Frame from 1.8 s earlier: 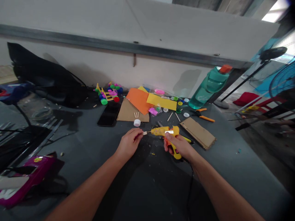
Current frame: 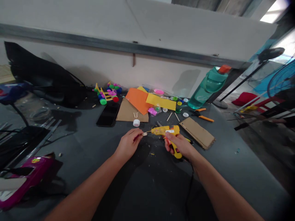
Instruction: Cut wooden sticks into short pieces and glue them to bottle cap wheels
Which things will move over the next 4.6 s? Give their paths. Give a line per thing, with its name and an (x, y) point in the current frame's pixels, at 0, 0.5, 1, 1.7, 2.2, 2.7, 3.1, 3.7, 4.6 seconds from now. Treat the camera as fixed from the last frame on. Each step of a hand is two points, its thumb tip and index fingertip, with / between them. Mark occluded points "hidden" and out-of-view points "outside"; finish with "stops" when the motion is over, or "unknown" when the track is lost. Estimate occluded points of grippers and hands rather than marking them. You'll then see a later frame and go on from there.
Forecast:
yellow hot glue gun: (170, 132) (169, 133) (169, 132) (169, 133) (169, 133) (169, 134) (210, 117) (203, 134) (199, 147)
short wooden stick with magenta sleeve: (142, 135) (142, 134) (141, 134) (139, 135) (139, 135) (139, 135) (139, 135) (136, 133) (136, 134)
right hand: (165, 133)/(168, 146) (165, 133)/(168, 147) (165, 133)/(168, 148) (164, 134)/(167, 147) (164, 134)/(167, 148) (165, 135)/(168, 148) (219, 120)/(205, 127) (200, 139)/(209, 136) outside

